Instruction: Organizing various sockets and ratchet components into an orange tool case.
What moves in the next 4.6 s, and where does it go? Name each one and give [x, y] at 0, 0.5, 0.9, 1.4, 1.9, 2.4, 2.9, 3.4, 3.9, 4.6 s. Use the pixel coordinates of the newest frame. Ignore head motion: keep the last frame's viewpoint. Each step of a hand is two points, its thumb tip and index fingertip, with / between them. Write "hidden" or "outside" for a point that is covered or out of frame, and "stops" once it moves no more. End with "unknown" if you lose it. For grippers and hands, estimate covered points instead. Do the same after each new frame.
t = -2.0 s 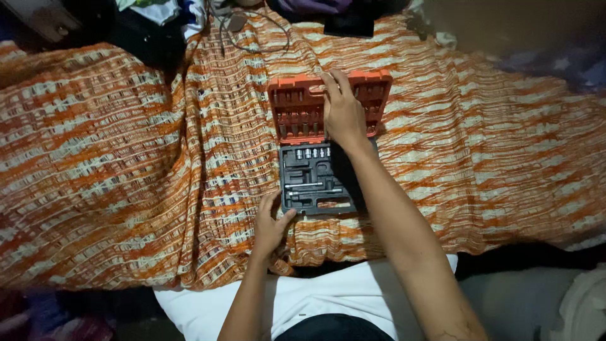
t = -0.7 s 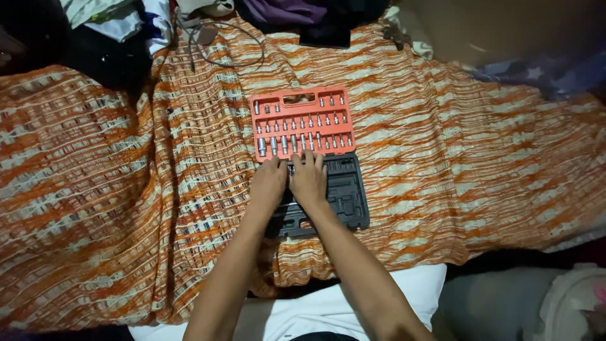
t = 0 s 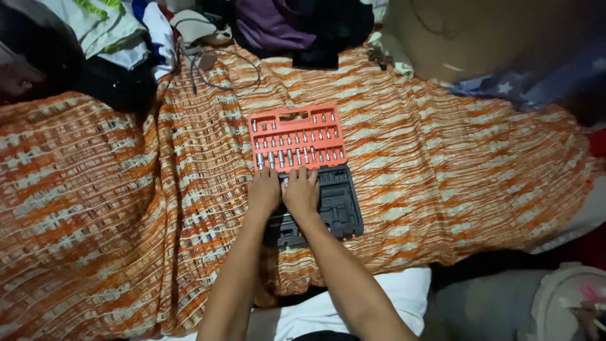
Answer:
bunch of chrome extension bars: [281, 220] [281, 220] [281, 220] [281, 220] [281, 220] [281, 220] [291, 220] [265, 208] [189, 193] [189, 193]
bunch of short chrome sockets: hidden hidden [211, 205] [134, 210] [182, 184] [205, 171] stops
bunch of short chrome sockets: hidden hidden [299, 182] [297, 181] [246, 177] [232, 177] stops
left hand: [283, 185]/[273, 176] [282, 192]/[282, 181] [216, 202]/[217, 194] [142, 204]/[137, 198] [193, 183]/[176, 172] [278, 234]/[275, 217] [289, 223]/[285, 216] [262, 204]/[264, 203] [214, 200]/[206, 187] [194, 205]/[184, 198]
right hand: [284, 183]/[294, 174] [287, 189]/[289, 175] [293, 189]/[288, 176] [298, 190]/[292, 183] [242, 182]/[245, 172] [312, 202]/[313, 192] [304, 227]/[308, 219] [278, 192]/[281, 186] [284, 200]/[284, 194] [312, 166]/[312, 164]

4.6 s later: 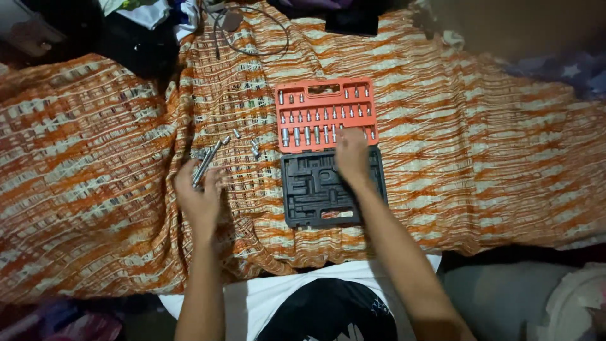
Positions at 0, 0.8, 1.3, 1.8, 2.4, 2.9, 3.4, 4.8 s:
bunch of large deep chrome sockets: [291, 137] [291, 137] [291, 137] [291, 137] [291, 137] [291, 137] [288, 137] [197, 148]
bunch of slim deep chrome sockets: [317, 134] [317, 134] [317, 134] [317, 134] [317, 134] [317, 133] [317, 132] [260, 143]
left hand: [212, 174]/[202, 165] [340, 146]/[341, 134] [341, 147]/[345, 132] [343, 138]/[344, 133] [258, 150]/[263, 140] [236, 160]/[232, 148] [286, 136]/[283, 130] [211, 145]/[194, 134]
right hand: [339, 136]/[339, 133] [351, 135]/[364, 125] [350, 138]/[356, 133] [355, 136]/[359, 134] [357, 133]/[359, 128] [296, 131]/[308, 120] [314, 127]/[320, 120] [283, 129]/[287, 125]

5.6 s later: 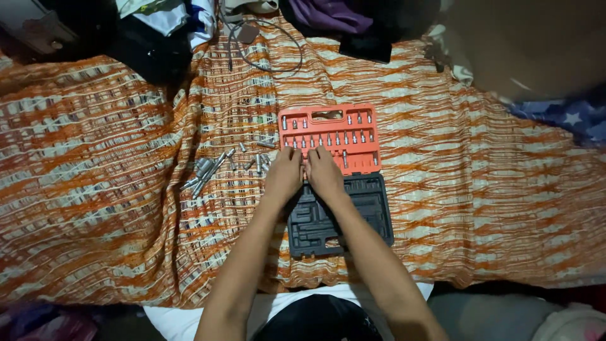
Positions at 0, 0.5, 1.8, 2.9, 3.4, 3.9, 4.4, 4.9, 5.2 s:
left hand: [303, 167]/[299, 155] [302, 171]/[296, 153] [263, 173]/[258, 160] [352, 174]/[349, 170] [308, 169]/[309, 159] [205, 175]/[196, 160] [296, 159]/[295, 147] [300, 155]/[294, 154] [295, 167]/[292, 163]
right hand: [306, 164]/[311, 156] [304, 169]/[310, 158] [322, 150]/[327, 147] [371, 166]/[378, 163] [367, 167]/[375, 160] [251, 178]/[258, 165] [309, 154]/[319, 149] [310, 155]/[316, 155] [315, 156]/[317, 156]

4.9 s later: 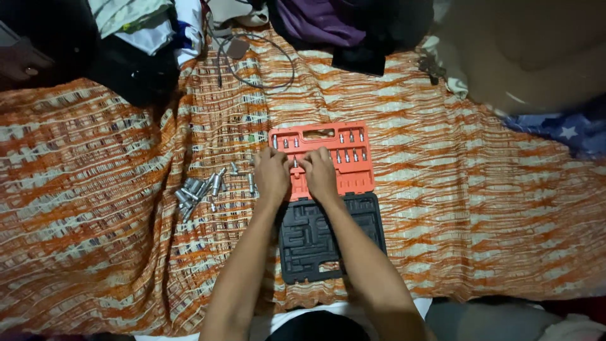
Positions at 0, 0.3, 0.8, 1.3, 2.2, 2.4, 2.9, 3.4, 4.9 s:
left hand: [290, 161]/[283, 160] [284, 176]/[280, 171] [270, 185]/[266, 177] [291, 200]/[287, 191] [279, 160]/[276, 155] [277, 166]/[276, 163] [210, 183]/[196, 168] [281, 210]/[277, 198] [291, 218]/[288, 201]
right hand: [300, 160]/[306, 160] [305, 162]/[307, 162] [304, 161]/[308, 161] [271, 163]/[274, 159] [297, 155]/[301, 155] [298, 153]/[302, 153] [283, 145]/[288, 148] [313, 151]/[321, 148] [332, 148]/[338, 145]

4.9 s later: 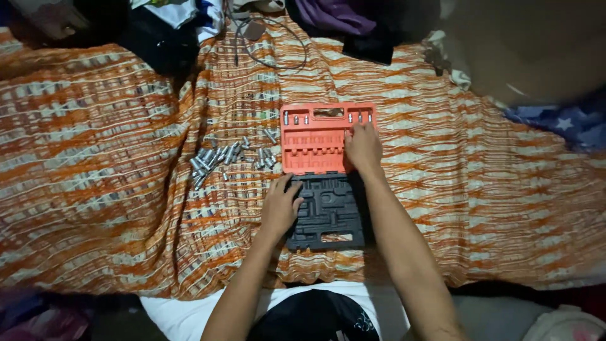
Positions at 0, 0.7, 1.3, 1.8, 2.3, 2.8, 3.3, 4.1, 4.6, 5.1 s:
chrome socket adapter: [286, 118] [286, 118] [286, 118] [286, 118] [286, 118] [286, 118] [286, 118] [286, 118] [288, 125] [276, 131]
left hand: [302, 200]/[299, 183] [312, 191]/[318, 172] [319, 187]/[316, 169] [315, 189]/[319, 168] [323, 166]/[315, 146] [272, 142]/[266, 128] [300, 123]/[298, 123] [270, 145]/[264, 139] [274, 149]/[270, 136] [272, 139]/[271, 129]
right hand: [344, 135]/[349, 133] [348, 145]/[352, 142] [256, 171]/[255, 151] [358, 136]/[367, 133] [317, 147]/[320, 144] [313, 126]/[312, 118] [312, 127]/[315, 124] [310, 128]/[314, 128] [283, 129]/[293, 125] [281, 131]/[279, 125]

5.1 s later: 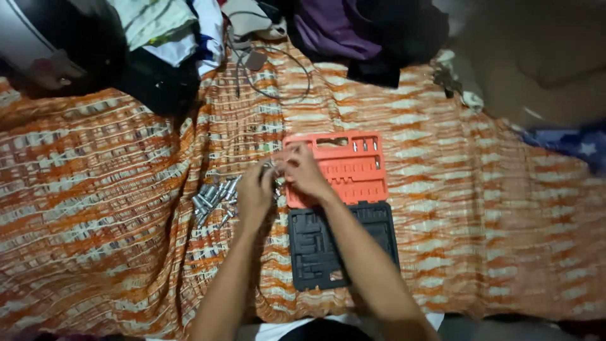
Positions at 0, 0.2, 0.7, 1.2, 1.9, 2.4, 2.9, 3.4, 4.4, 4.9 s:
pair of small chrome bit sockets: [361, 146] [360, 145] [360, 143] [315, 164] hidden hidden hidden hidden hidden hidden
small chrome bit socket: [377, 163] [377, 163] [377, 163] [377, 163] [369, 162] [363, 162] hidden hidden hidden hidden
left hand: [272, 171]/[272, 160] [256, 182]/[245, 164] [309, 210]/[306, 194] [307, 207]/[302, 193] [309, 208]/[302, 195] [308, 208]/[301, 193] [306, 209]/[300, 195] [305, 211]/[299, 197] [297, 250]/[286, 229] [295, 257]/[284, 234]
right hand: [282, 161]/[280, 155] [351, 141]/[358, 135] [352, 150]/[358, 146] [309, 166]/[310, 164] [374, 138]/[375, 133] [357, 165]/[358, 164] [355, 154]/[361, 153] [378, 163]/[379, 161] [371, 215]/[381, 200] [375, 221]/[381, 206]

